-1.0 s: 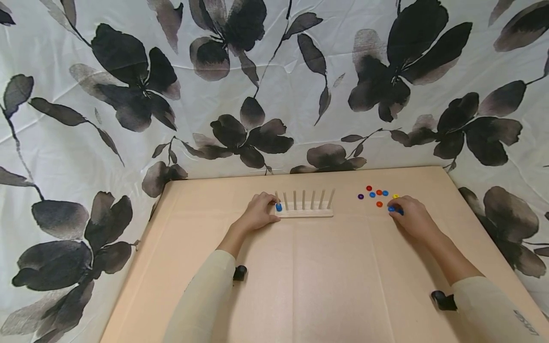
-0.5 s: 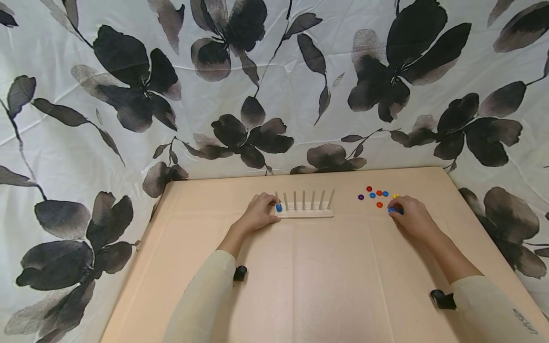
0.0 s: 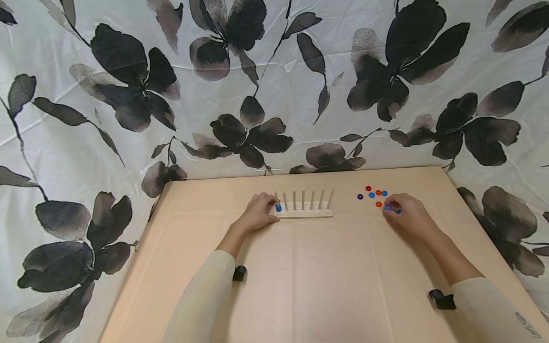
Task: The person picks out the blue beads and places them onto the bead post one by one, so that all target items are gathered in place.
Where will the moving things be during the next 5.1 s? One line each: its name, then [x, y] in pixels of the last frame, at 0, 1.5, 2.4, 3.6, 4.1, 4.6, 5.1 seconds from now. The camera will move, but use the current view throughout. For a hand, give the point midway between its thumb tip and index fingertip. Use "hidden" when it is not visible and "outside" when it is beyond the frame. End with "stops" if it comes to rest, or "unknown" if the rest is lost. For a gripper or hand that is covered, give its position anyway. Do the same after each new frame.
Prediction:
blue bead: [387, 207] [323, 183] [281, 184] [276, 191] [278, 202] stops
right hand: [385, 210] [320, 185] [277, 185] [273, 192] [274, 193] [285, 184] [314, 180]

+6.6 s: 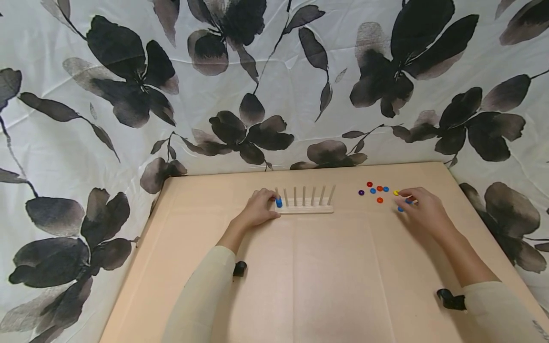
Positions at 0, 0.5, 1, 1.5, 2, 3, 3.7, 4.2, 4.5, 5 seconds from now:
blue bead: [401, 209] [401, 209] [401, 209] [402, 211] [403, 218] [381, 206] [352, 178] [325, 174] [312, 176] [293, 181]
right hand: [398, 199] [400, 209] [400, 211] [401, 214] [403, 221] [381, 210] [351, 180] [323, 177] [310, 179] [290, 183]

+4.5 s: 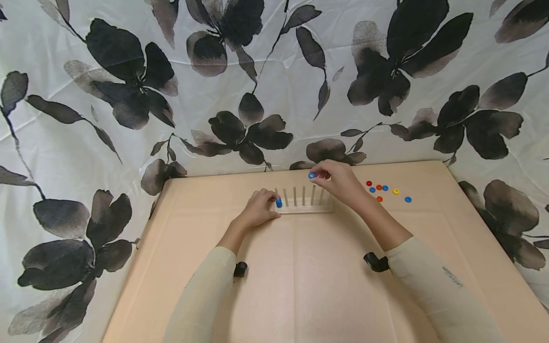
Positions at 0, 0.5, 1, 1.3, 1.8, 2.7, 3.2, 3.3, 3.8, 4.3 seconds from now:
blue bead: [311, 175] [293, 181] [281, 186] [277, 186] [275, 189] [277, 200] stops
right hand: [309, 178] [290, 183] [278, 188] [273, 189] [273, 192] [276, 191] [290, 186] [296, 186] [332, 184] [372, 188]

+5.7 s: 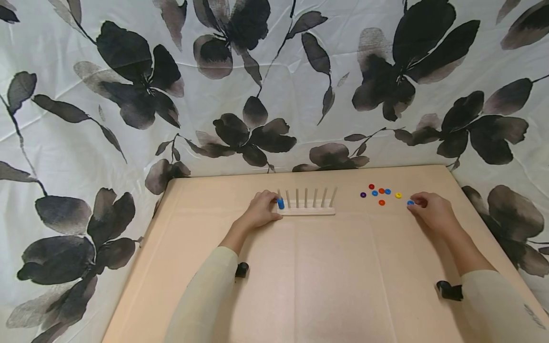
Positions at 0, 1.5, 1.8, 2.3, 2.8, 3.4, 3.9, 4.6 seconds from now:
blue bead: [411, 203] [403, 197] [392, 192] [363, 185] [329, 179] [297, 183] [284, 182] [277, 189]
right hand: [411, 203] [402, 200] [391, 195] [362, 188] [327, 182] [294, 186] [282, 185] [275, 191]

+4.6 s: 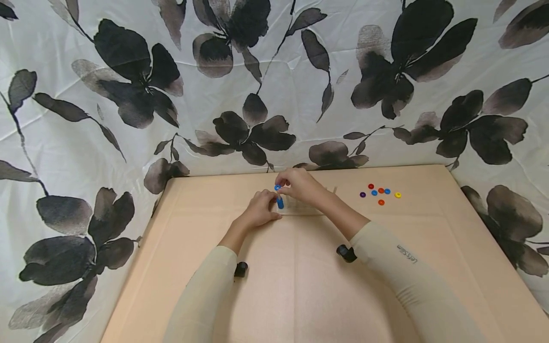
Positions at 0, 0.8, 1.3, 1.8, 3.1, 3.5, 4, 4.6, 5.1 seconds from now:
blue bead: [277, 188] [278, 191] [279, 200] stops
right hand: [275, 189] [276, 193] [278, 191] [287, 183] [368, 179] [374, 189] [373, 197] [373, 200] [372, 202]

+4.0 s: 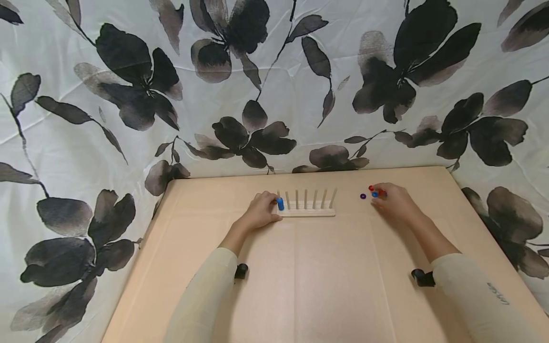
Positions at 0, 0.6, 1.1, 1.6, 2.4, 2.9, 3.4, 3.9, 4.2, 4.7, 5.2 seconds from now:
blue bead: [375, 194] [373, 194] [374, 199] [372, 201] [361, 192] [342, 179] [316, 182] [296, 186] [287, 189] [277, 191] [277, 195]
right hand: [373, 194] [373, 198] [372, 200] [372, 202] [362, 190] [340, 181] [316, 183] [295, 186] [285, 189] [275, 193] [275, 195]

